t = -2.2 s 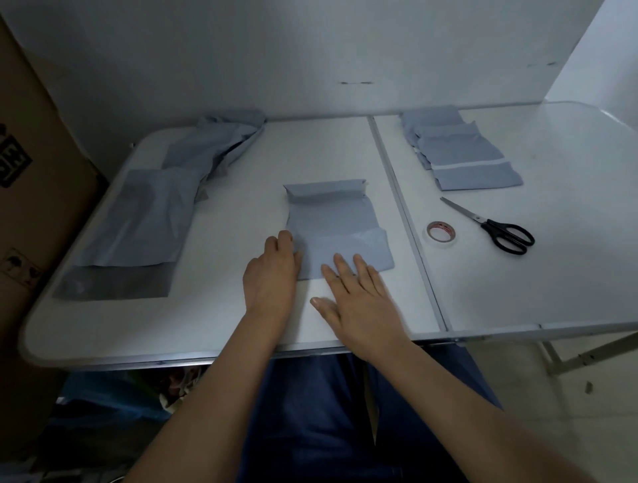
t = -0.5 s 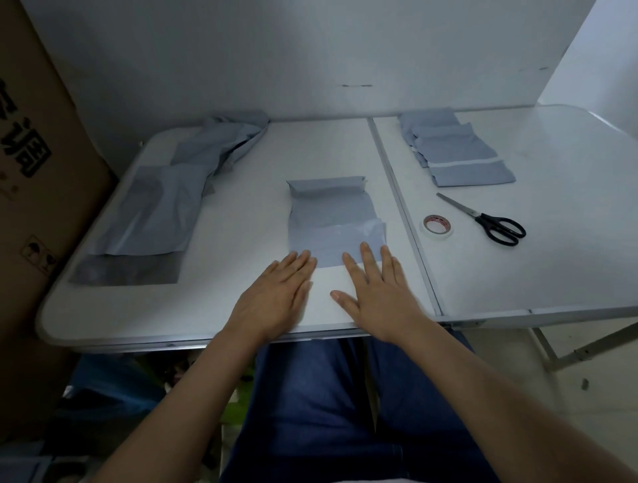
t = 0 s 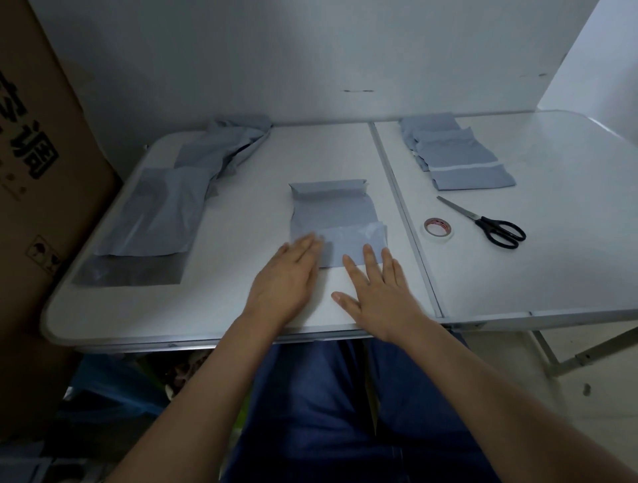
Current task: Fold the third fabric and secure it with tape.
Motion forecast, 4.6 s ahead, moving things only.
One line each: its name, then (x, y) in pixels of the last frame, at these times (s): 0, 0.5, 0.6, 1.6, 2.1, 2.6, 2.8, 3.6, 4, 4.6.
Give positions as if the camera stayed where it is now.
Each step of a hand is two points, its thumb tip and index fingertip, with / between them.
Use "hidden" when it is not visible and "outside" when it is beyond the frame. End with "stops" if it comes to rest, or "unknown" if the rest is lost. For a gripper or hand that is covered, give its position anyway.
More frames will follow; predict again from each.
white tape roll: (438, 229) (438, 229) (438, 229) (435, 226) (392, 217) (337, 200) (330, 199) (337, 203) (345, 193) (347, 183)
left hand: (312, 259)/(315, 237) (324, 257)/(325, 234) (325, 257)/(326, 232) (327, 245)/(325, 219) (337, 226)/(343, 196) (330, 201)/(337, 208) (334, 208)/(340, 213) (331, 207)/(338, 223) (321, 193)/(327, 180) (327, 186)/(328, 188)
right hand: (336, 291)/(348, 253) (334, 244)/(334, 222) (330, 248)/(327, 223) (442, 244)/(438, 224) (396, 221)/(396, 222) (349, 208)/(338, 209) (342, 204)/(331, 205) (343, 202)/(331, 210) (345, 206)/(336, 198) (340, 197)/(339, 183)

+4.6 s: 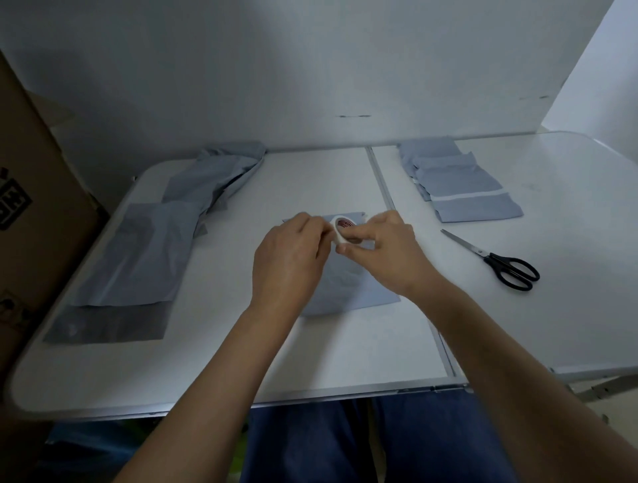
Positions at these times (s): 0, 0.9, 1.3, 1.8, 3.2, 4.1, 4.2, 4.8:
white tape roll: (345, 230) (328, 218) (320, 228) (314, 218) (314, 247) (323, 258) (322, 258) (318, 260)
left hand: (323, 233)/(324, 234) (305, 227)/(309, 235) (290, 238)/(293, 245) (289, 230)/(291, 236) (282, 256)/(279, 264) (286, 266)/(283, 276) stops
right hand: (337, 244)/(336, 227) (317, 209)/(321, 215) (306, 225)/(317, 230) (315, 204)/(313, 213) (308, 239)/(316, 248) (308, 257)/(322, 256) (307, 258)/(321, 256) (301, 266)/(318, 260)

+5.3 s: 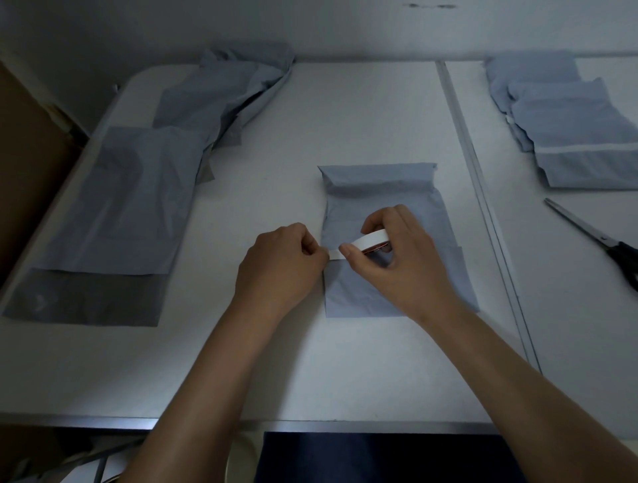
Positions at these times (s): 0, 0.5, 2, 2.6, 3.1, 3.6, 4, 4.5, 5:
white tape roll: (374, 242) (373, 243) (375, 240) (370, 242) (385, 243) (400, 246) stops
left hand: (321, 244)/(315, 253) (325, 245)/(310, 254) (342, 277)/(329, 271) (335, 289)/(342, 262) (341, 286)/(345, 266) (339, 285)/(342, 261) (340, 290)/(344, 264) (330, 297)/(339, 262) (342, 287)/(351, 253)
right hand: (344, 246)/(366, 233) (344, 246)/(365, 234) (360, 219)/(375, 237) (344, 220)/(376, 232) (360, 223)/(392, 235) (372, 228)/(401, 239) (379, 231)/(408, 241) (379, 235)/(408, 243) (379, 223)/(416, 248)

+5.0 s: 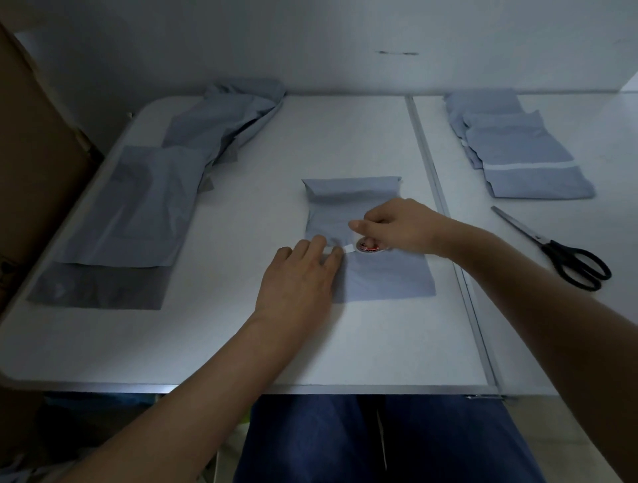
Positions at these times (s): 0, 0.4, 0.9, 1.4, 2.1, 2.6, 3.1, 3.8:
white tape roll: (370, 244) (370, 243) (372, 244) (386, 241) (394, 238) (389, 240) (404, 242) (424, 243)
left hand: (321, 278)/(328, 250) (325, 278)/(337, 255) (320, 290)/(334, 255) (317, 294)/(333, 256) (323, 289)/(340, 251) (342, 276)/(368, 234) stops
right hand: (349, 222)/(381, 243) (346, 229)/(365, 243) (351, 229)/(369, 240) (363, 231)/(380, 238) (386, 222)/(402, 242) (373, 224)/(378, 234) (388, 228)/(390, 234) (400, 233)/(416, 242)

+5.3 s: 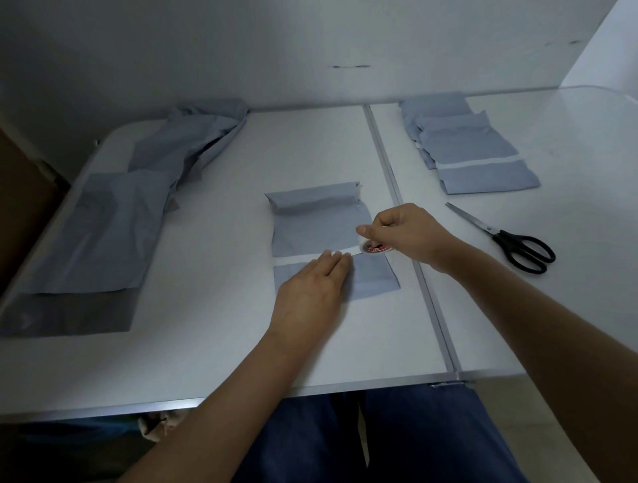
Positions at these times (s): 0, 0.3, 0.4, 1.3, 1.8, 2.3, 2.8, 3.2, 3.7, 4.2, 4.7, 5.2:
white tape roll: (377, 245) (385, 244) (387, 243) (397, 242) (405, 243) (402, 243) (401, 235) (401, 233) (408, 235) (406, 239) (410, 236) (403, 239)
black-handled scissors: (503, 238) (503, 238) (503, 238) (503, 238) (503, 238) (503, 238) (503, 238) (503, 238) (503, 238) (503, 238) (511, 240) (496, 256)
left hand: (330, 297)/(341, 265) (329, 294)/(339, 264) (329, 293)/(340, 264) (326, 298)/(341, 261) (337, 276)/(351, 240) (336, 277)/(351, 241) (343, 273)/(363, 239) (353, 276)/(382, 232) (350, 274)/(372, 229) (347, 258)/(367, 227) (412, 249)/(405, 246) (384, 248)/(392, 243)
right hand: (358, 227)/(384, 246) (363, 228)/(386, 242) (365, 228)/(389, 240) (379, 224)/(392, 235) (382, 229)/(399, 232) (388, 233)/(400, 234) (383, 231)/(395, 230) (376, 228)/(392, 236) (385, 222)/(395, 244) (395, 220)/(395, 230) (525, 253)/(530, 240) (499, 260)/(508, 258)

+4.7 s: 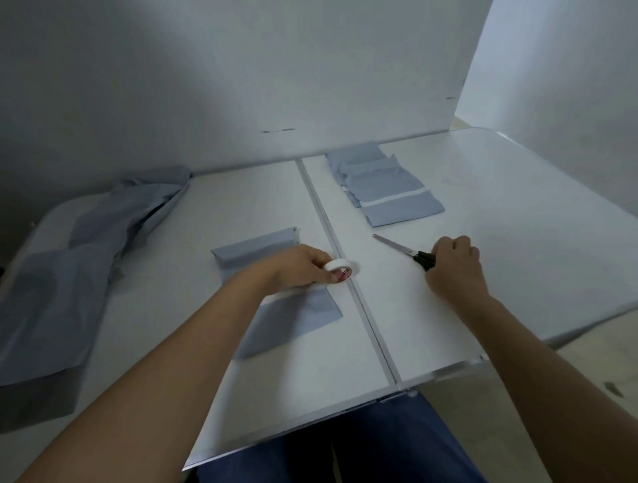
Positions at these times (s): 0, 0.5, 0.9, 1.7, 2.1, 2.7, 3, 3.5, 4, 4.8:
white tape roll: (339, 270) (334, 272) (328, 269) (333, 268) (336, 267) (341, 265) (341, 248) (374, 259) stops
black-handled scissors: (423, 259) (411, 276) (384, 316) (355, 323) (355, 324) (362, 318) (399, 276) (422, 257) stops
left hand: (345, 280)/(340, 278) (322, 283)/(329, 278) (326, 272)/(329, 267) (333, 271)/(335, 266) (335, 275)/(337, 268) (339, 276)/(341, 269) (341, 258)/(342, 247) (362, 269)/(375, 261) (282, 297)/(293, 278) (290, 322)/(290, 292)
right hand: (439, 268)/(442, 256) (418, 278)/(426, 274) (382, 319)/(381, 323) (344, 324)/(363, 322) (343, 322)/(359, 323) (351, 323)/(366, 323) (403, 287)/(414, 290) (429, 263)/(438, 267) (336, 306)/(317, 293) (306, 322)/(321, 283)

